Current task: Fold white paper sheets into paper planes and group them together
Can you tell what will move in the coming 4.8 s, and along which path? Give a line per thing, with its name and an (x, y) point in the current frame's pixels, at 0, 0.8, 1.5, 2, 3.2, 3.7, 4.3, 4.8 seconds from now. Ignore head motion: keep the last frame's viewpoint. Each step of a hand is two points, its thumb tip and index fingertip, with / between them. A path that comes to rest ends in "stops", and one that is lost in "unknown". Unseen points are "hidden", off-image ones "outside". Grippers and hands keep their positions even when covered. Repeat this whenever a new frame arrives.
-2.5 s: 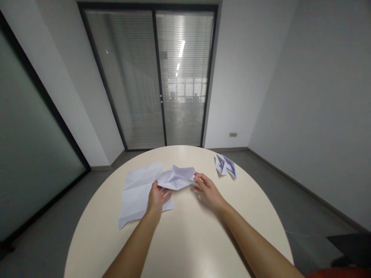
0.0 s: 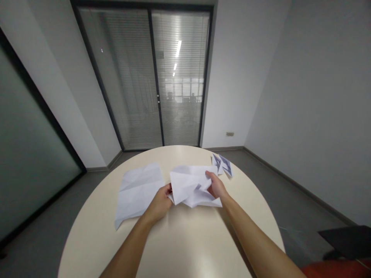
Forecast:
stack of creased white paper sheets: (139, 193) (139, 193) (139, 193) (139, 193) (147, 197) (166, 192) (163, 195) (163, 195)
creased white paper sheet: (193, 186) (181, 179) (187, 185) (184, 175) (148, 192) (166, 190) (164, 192) (164, 192)
creased white paper sheet: (217, 164) (217, 164) (217, 164) (217, 164) (219, 165) (212, 165) (198, 162) (170, 182)
left hand: (181, 195)/(183, 189) (167, 182)/(168, 181) (177, 194)/(177, 185) (170, 192)/(161, 169) (138, 206)/(131, 195) (159, 204)/(155, 191) (179, 197)/(172, 186) (167, 186)/(159, 175)
right hand: (203, 172)/(200, 168) (200, 174)/(200, 175) (203, 175)/(203, 172) (198, 181)/(199, 164) (219, 181)/(218, 167) (215, 179)/(213, 171) (209, 172)/(206, 167) (187, 185)/(182, 177)

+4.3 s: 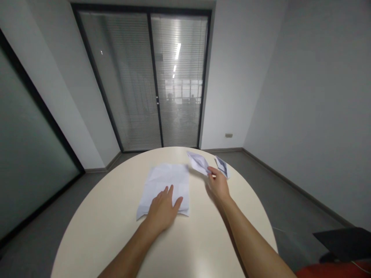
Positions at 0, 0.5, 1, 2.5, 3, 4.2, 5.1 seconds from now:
creased white paper sheet: (198, 163) (171, 183) (171, 186) (175, 178) (175, 187) (175, 180) (169, 185)
left hand: (179, 198)/(172, 186) (167, 186)/(159, 176) unknown
right hand: (209, 172)/(206, 168) (188, 185)/(183, 178) (189, 181)/(188, 183) (197, 176)/(197, 179) (193, 184)/(198, 183) (193, 183)/(191, 173) (189, 188)/(186, 176)

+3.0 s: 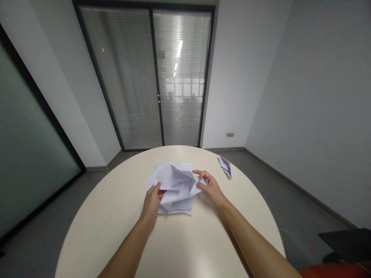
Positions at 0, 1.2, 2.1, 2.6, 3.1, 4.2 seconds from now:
creased white paper sheet: (179, 186) (178, 179) (171, 184) stops
creased white paper sheet: (225, 166) (225, 166) (225, 166) (222, 166) (192, 167) (182, 182)
left hand: (162, 182)/(165, 182) (160, 177)/(158, 168) (152, 194)/(143, 176) (172, 192)/(173, 186) (173, 188)/(162, 173) (164, 179)/(167, 179)
right hand: (196, 183)/(201, 182) (196, 182)/(194, 172) (192, 187)/(188, 175) (224, 175)/(225, 170) (201, 175)/(200, 168) (204, 176)/(201, 183)

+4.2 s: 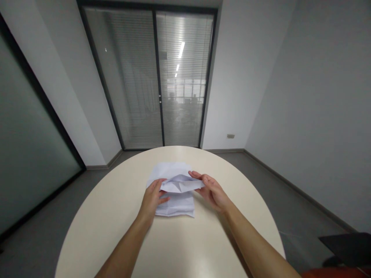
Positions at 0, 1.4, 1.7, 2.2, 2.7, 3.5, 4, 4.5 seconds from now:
creased white paper sheet: (181, 184) (176, 181) (177, 180) (179, 186) (181, 188) (192, 183) (182, 181) (192, 190)
left hand: (164, 180)/(167, 180) (161, 178)/(164, 179) (164, 180)/(165, 177) (167, 183)/(168, 178) (168, 182)/(170, 183) (179, 196)/(176, 182) (164, 179)/(169, 179) (172, 190)/(175, 189)
right hand: (203, 177)/(201, 184) (203, 182)/(195, 183) (202, 178)/(199, 178) (197, 183)/(191, 178) (197, 179)/(195, 180) (208, 169)/(209, 170) (198, 176)/(201, 173) (205, 173)/(206, 170)

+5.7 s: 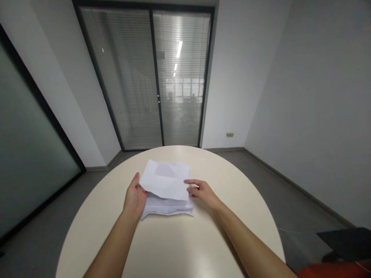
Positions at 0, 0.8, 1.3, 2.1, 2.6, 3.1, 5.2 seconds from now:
stack of creased white paper sheets: (167, 204) (167, 204) (167, 204) (167, 204) (179, 176) (168, 173) hidden
creased white paper sheet: (166, 181) (171, 192) (170, 185) (166, 186) (180, 174) (169, 172) hidden
left hand: (143, 176)/(145, 171) (152, 192)/(150, 176) (152, 192)/(150, 177) (178, 225)/(181, 195) (158, 186)/(159, 181) (145, 176)/(145, 173) unknown
right hand: (187, 191)/(183, 182) (190, 178)/(189, 183) (189, 179)/(191, 168) (187, 185)/(184, 182) (206, 170)/(202, 167) (196, 181)/(206, 159) (194, 183)/(193, 180)

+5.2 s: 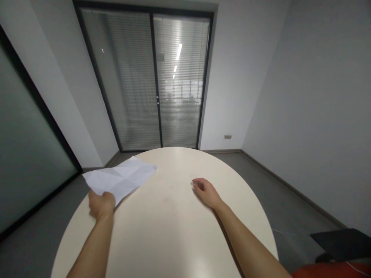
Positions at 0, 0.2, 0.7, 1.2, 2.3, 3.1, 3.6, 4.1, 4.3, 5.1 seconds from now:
creased white paper sheet: hidden (118, 178) (120, 182) (120, 182) (120, 182) (120, 182) (120, 182) (121, 183) (121, 182) (182, 191)
right hand: (194, 185)/(192, 182) (191, 188)/(190, 182) (185, 191)/(189, 180) (184, 194)/(188, 180) unknown

